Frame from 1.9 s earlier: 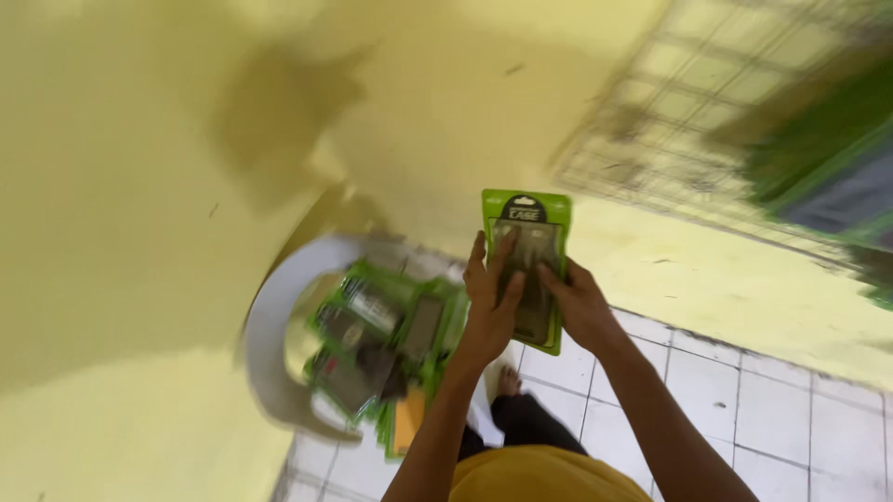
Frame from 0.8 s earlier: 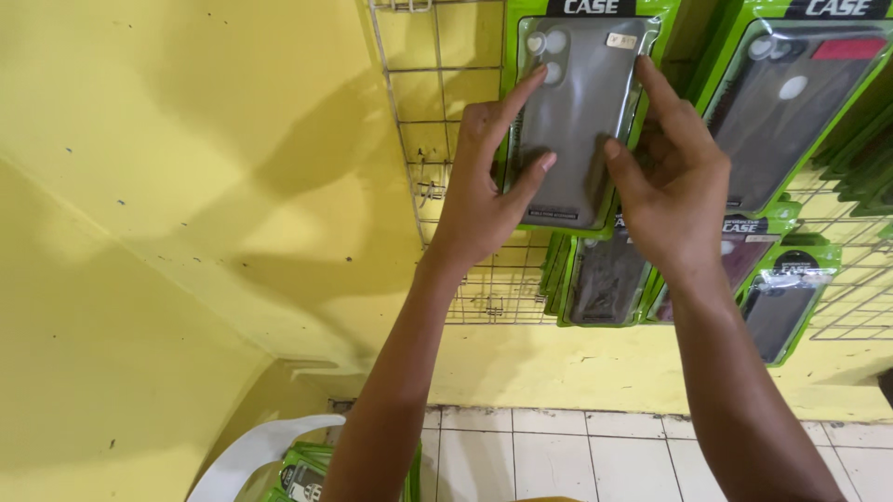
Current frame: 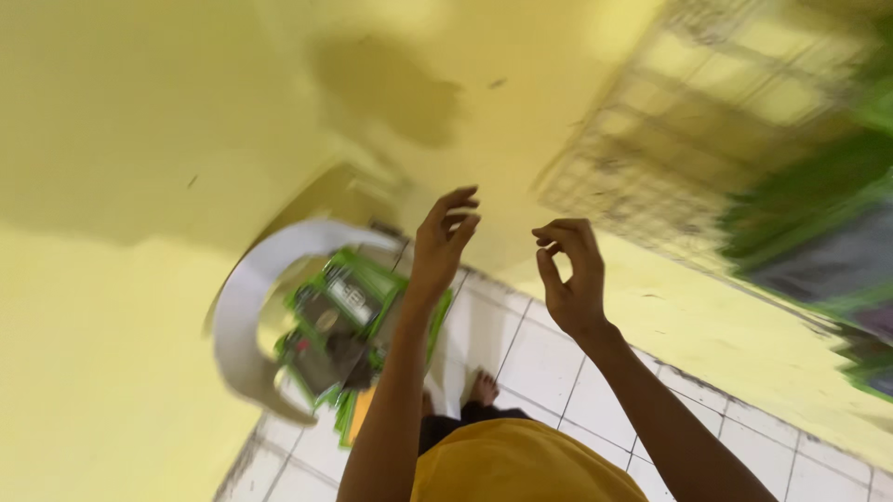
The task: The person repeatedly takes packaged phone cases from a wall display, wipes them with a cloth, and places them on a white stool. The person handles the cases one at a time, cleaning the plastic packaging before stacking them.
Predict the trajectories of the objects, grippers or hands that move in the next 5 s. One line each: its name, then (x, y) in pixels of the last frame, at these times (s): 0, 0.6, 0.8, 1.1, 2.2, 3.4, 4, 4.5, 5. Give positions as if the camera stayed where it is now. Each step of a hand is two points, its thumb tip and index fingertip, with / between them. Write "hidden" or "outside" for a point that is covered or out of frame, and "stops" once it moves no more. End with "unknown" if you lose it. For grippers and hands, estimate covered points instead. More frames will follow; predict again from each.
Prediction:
Batman phone case in green package: (322, 315) (322, 315) (322, 315) (322, 315) (322, 315) (390, 269) (309, 276) (388, 315) (405, 331)
dark brown wiping cloth: (350, 357) (329, 346) (329, 352) (338, 354) (395, 329) (259, 355) (319, 395) (269, 388) (249, 363)
left hand: (473, 225)/(469, 197) (346, 386)/(322, 374) (347, 390)/(324, 379) (323, 373)/(319, 366) (290, 328)/(280, 312) (367, 311)/(378, 282) (250, 309)/(263, 282) (332, 331)/(369, 303) (342, 320)/(373, 299)
right hand: (540, 256)/(536, 241) (353, 366)/(342, 337) (354, 374)/(337, 347) (363, 344)/(354, 341) (441, 321)/(430, 318) (340, 334)/(323, 272) (390, 366)/(365, 339) (389, 349)/(351, 311) (351, 319)/(307, 290)

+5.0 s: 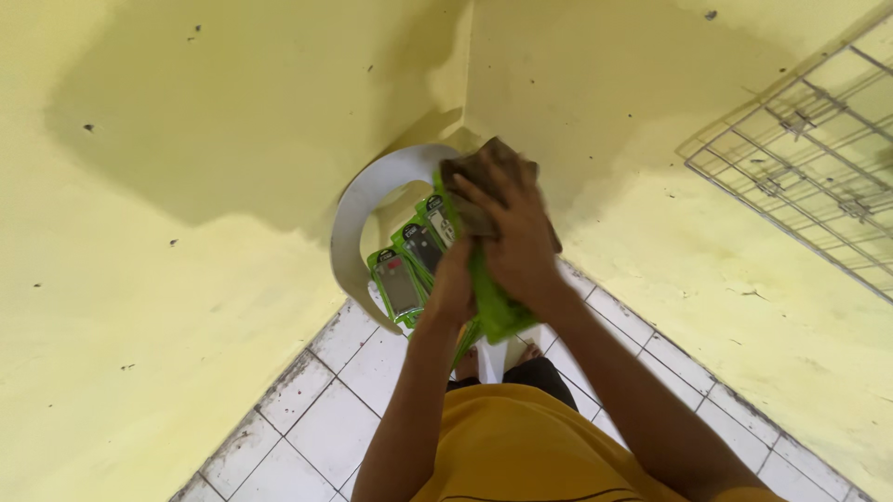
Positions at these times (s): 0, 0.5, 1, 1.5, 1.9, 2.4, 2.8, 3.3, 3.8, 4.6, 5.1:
Batman phone case in green package: (491, 265) (422, 198) (428, 247) (389, 329) (420, 308) (737, 261) outside outside outside hidden hidden
dark brown wiping cloth: (491, 188) (456, 257) (478, 231) (442, 253) (441, 262) stops
left hand: (460, 226)/(489, 218) (385, 192)/(422, 178) (403, 239)/(394, 227) (377, 313)/(375, 313) (408, 291)/(405, 285) (787, 246)/(785, 235) outside outside outside (442, 285)/(433, 271) (450, 303)/(437, 279)
right hand: (492, 219)/(466, 175) (458, 308)/(424, 264) (486, 254)/(491, 232) (445, 283)/(459, 266) (482, 294)/(490, 282) (792, 310)/(810, 274) outside outside outside (518, 286)/(522, 272) (471, 279)/(485, 242)

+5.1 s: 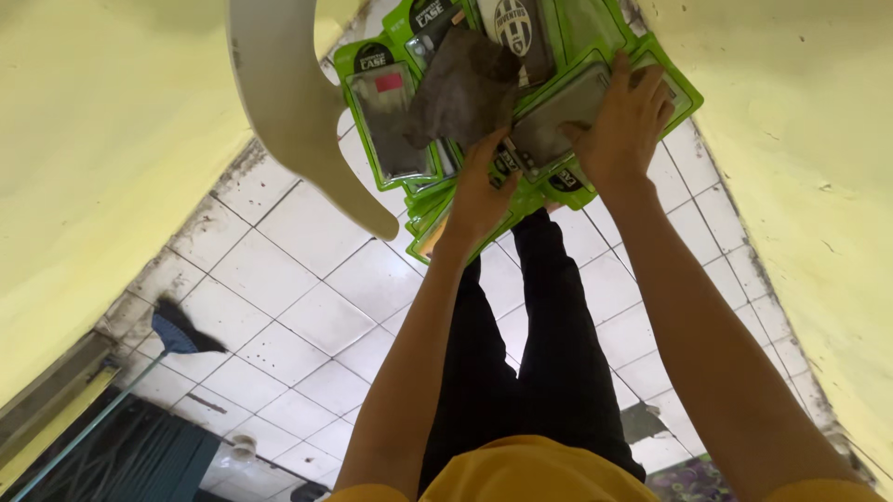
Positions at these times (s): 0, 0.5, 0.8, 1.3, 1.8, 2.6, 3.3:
dark brown wiping cloth: (462, 91) (462, 91) (444, 87) (460, 140) (690, 432) hidden outside
smoky clear phone case in green package: (564, 119) (453, 167) (362, 157) (387, 174) (551, 182) (796, 353) outside
left hand: (516, 177)/(503, 128) (465, 199)/(447, 167) (402, 193)/(388, 175) (395, 196)/(391, 174) (502, 218)/(567, 153) (642, 276)/(651, 173) (730, 390)/(851, 331)
right hand: (564, 131)/(621, 59) (518, 211)/(524, 198) (492, 77)/(501, 35) (506, 145)/(513, 118) (505, 330)/(514, 228) outside (863, 476)/outside

